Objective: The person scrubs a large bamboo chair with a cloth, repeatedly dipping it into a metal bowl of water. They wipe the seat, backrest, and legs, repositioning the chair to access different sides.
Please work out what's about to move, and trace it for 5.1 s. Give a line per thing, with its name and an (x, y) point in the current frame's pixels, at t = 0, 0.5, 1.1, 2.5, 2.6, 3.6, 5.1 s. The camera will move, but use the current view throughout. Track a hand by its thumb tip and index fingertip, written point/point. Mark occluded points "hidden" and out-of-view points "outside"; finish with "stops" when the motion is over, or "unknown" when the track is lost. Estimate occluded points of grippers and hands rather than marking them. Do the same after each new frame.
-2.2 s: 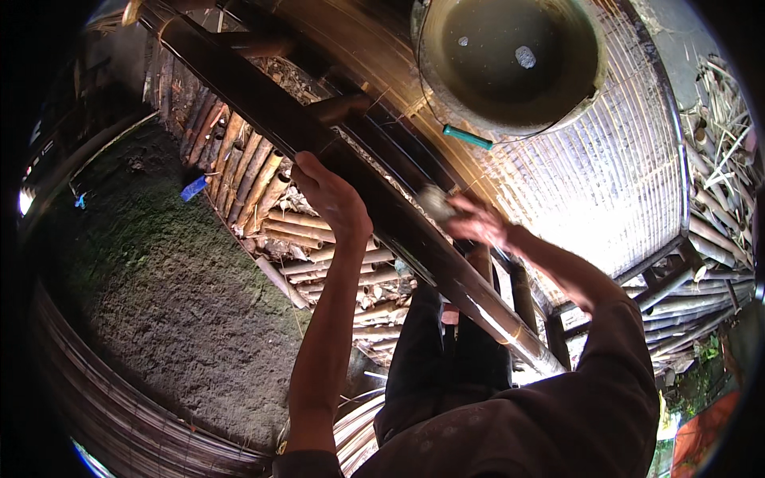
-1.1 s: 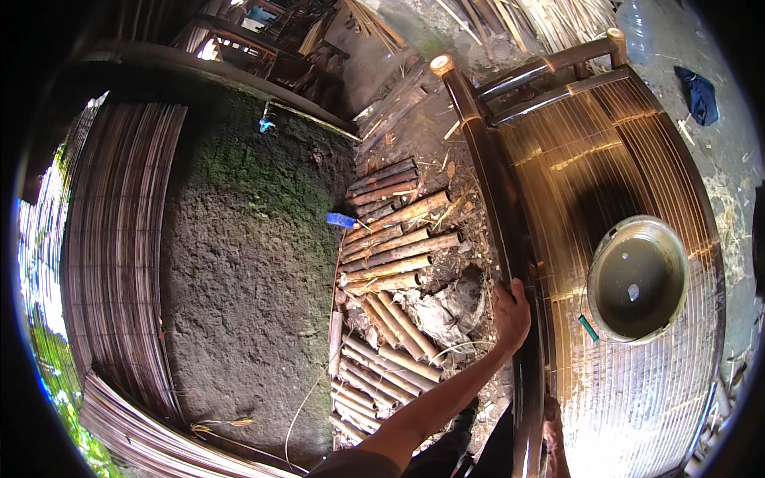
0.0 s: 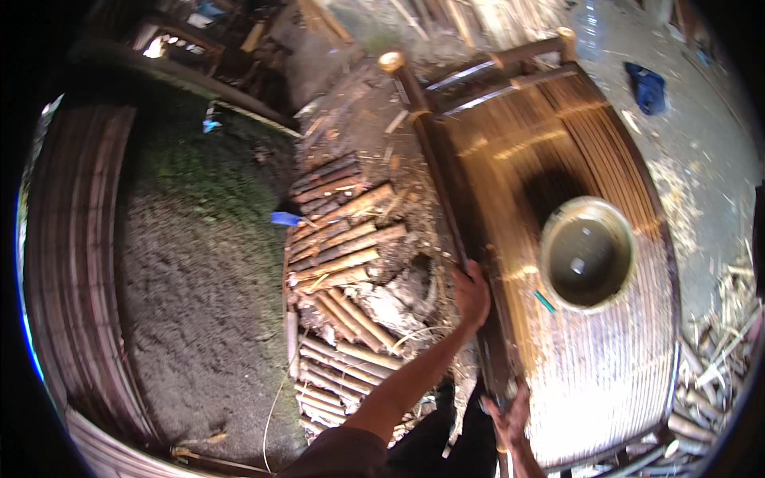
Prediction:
scrubbing cloth with steel wool: (502, 396) (571, 354) (610, 316) (491, 289) (482, 266) (532, 395) outside
water bucket with green handle grip: (587, 255) (587, 255) (599, 262) (604, 310) stops
left hand: (475, 259)/(467, 270) (467, 255)/(460, 264) (474, 254)/(464, 264) (450, 264)/(470, 254) (445, 265)/(475, 250) (422, 351)/(429, 350) (503, 339)/(483, 336)
right hand: (485, 403)/(519, 376) (572, 358)/(584, 348) (611, 306)/(610, 303) (491, 302)/(498, 285) (474, 288)/(480, 272) (512, 411)/(529, 396) outside

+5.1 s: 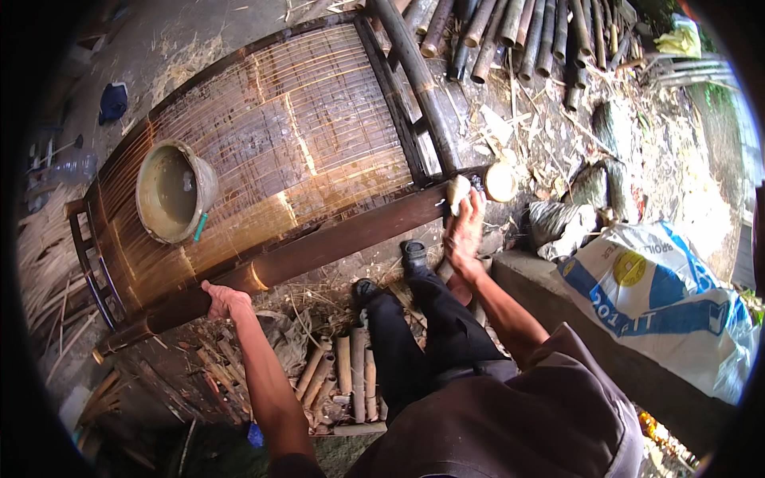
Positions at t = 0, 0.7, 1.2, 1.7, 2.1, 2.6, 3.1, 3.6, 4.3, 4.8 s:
scrubbing cloth with steel wool: (461, 191) (436, 185) (443, 191) (454, 198) (441, 190) (474, 181) (460, 189) (314, 236) (324, 227) (323, 217)
left hand: (210, 287)/(213, 305) (218, 281)/(220, 308) (209, 288)/(214, 305) (208, 294)/(215, 302) (212, 305)/(213, 311) (209, 306)/(216, 307) (212, 296)/(216, 306) stops
right hand: (453, 215)/(461, 199) (428, 165)/(420, 153) (445, 189)/(445, 190) (453, 191)/(456, 191) (451, 196)/(448, 195) (482, 188)/(480, 189) (489, 213)/(460, 187) (316, 221)/(317, 233) (326, 236)/(330, 236) (331, 227)/(326, 222)

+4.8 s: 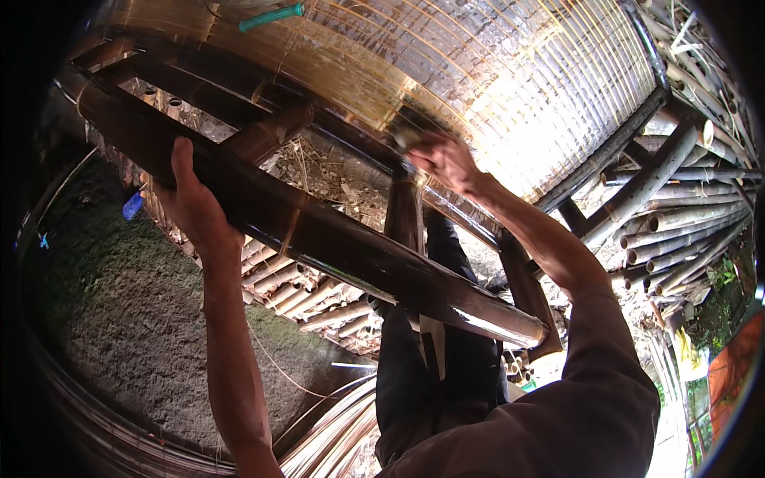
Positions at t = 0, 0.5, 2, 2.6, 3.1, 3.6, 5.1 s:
scrubbing cloth with steel wool: (412, 141) (412, 131) (246, 165) (283, 146) (360, 222) (481, 276) (485, 221)
left hand: (180, 139)/(176, 140) (182, 126)/(177, 132) (167, 150)/(179, 153) (173, 142)/(180, 149) (165, 133)/(173, 134) (156, 137)/(177, 129) (150, 147)/(163, 145)
right hand: (407, 163)/(407, 147) (410, 143)/(403, 136) (250, 152)/(259, 157) (293, 145)/(292, 161) (366, 229)/(351, 191) (480, 282)/(466, 288) (480, 229)/(466, 220)

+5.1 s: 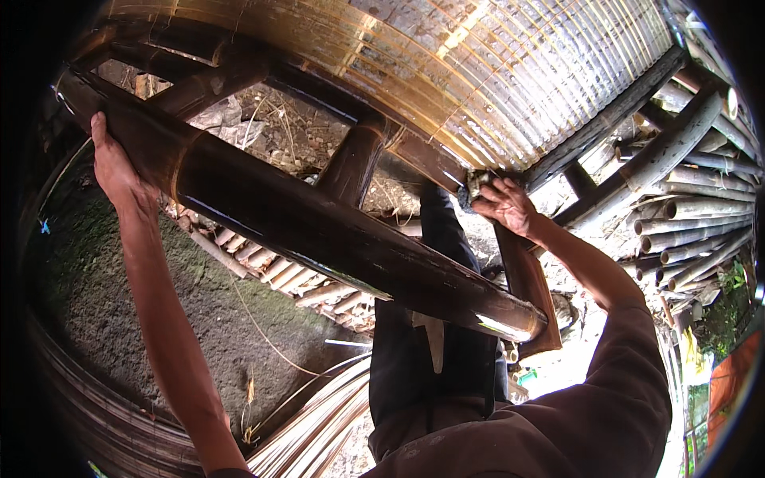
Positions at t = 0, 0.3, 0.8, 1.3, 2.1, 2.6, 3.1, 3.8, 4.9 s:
scrubbing cloth with steel wool: (478, 186) (451, 166) (408, 100) (291, 65) (326, 66) (421, 118) (418, 157) (446, 324) (410, 137)
left hand: (104, 111)/(121, 109) (108, 102)/(125, 99) (104, 106)/(120, 109) (103, 98)/(123, 96) (107, 110)/(126, 113) (106, 106)/(119, 97) (101, 109)/(118, 99) (116, 83)/(88, 96) (112, 20)/(130, 0)
right hand: (472, 195)/(456, 184) (452, 183)/(446, 172) (418, 121)/(403, 109) (328, 47)/(303, 49) (371, 43)/(343, 46) (446, 147)/(426, 138) (438, 160)/(423, 145) (426, 336)/(442, 320) (388, 136)/(398, 132)

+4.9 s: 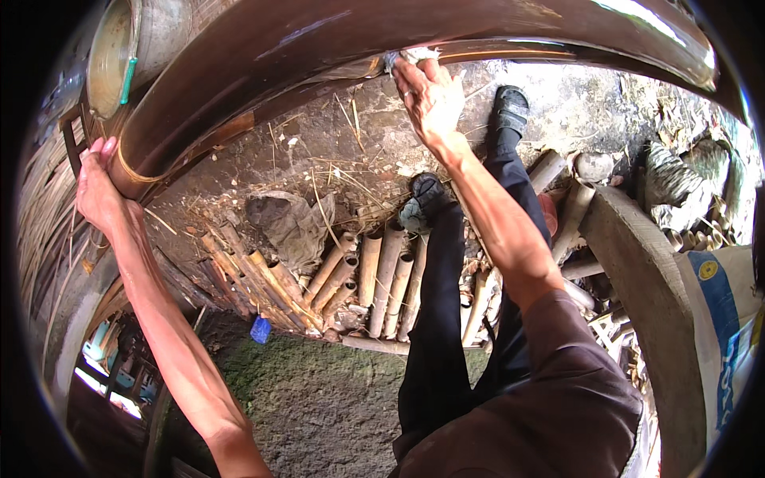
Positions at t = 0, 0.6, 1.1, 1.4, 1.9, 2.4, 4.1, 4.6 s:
scrubbing cloth with steel wool: (412, 57) (333, 104) (345, 107) (169, 178) (176, 176) (193, 181) (132, 93) (215, 120)
left hand: (92, 156)/(100, 143) (89, 165)/(98, 151) (98, 142)/(111, 129) (89, 124)/(105, 111) (89, 129)/(99, 117) (85, 135)/(100, 116) (110, 205)/(104, 201) (107, 205)/(104, 210)
right hand: (396, 76)/(398, 65) (362, 41)/(353, 45) (372, 70)/(366, 69) (186, 140)/(188, 134) (190, 126)/(193, 124) (233, 137)/(233, 132) (115, 95)/(139, 81) (221, 125)/(224, 120)

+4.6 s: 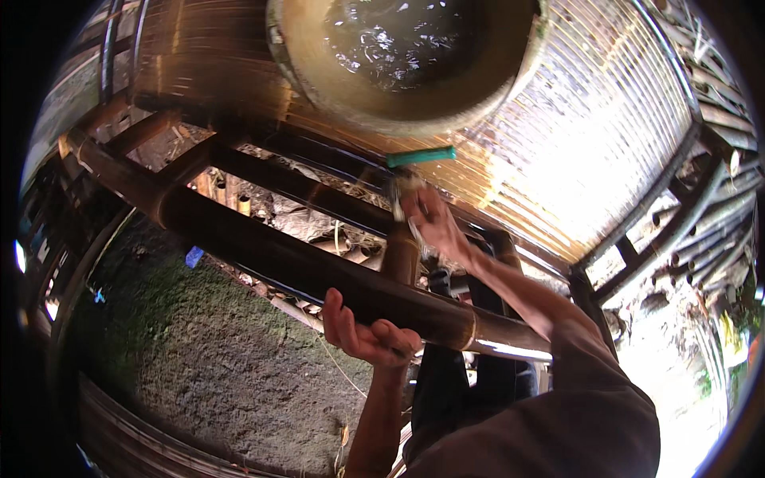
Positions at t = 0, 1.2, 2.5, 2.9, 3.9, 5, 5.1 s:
scrubbing cloth with steel wool: (406, 195) (240, 114) (555, 135) (523, 358) (299, 196) (187, 154) (218, 127)
left hand: (380, 322)/(341, 302) (194, 197)/(170, 214) (206, 190)/(172, 199) (197, 173)/(198, 153) (170, 140)/(180, 114) (163, 139)/(177, 94) (165, 141)/(182, 92)
right hand: (416, 216)/(417, 208) (205, 135)/(205, 122) (627, 141)/(555, 66) (542, 377)/(554, 354) (308, 203)/(312, 191) (185, 151)/(191, 146) (200, 141)/(208, 137)

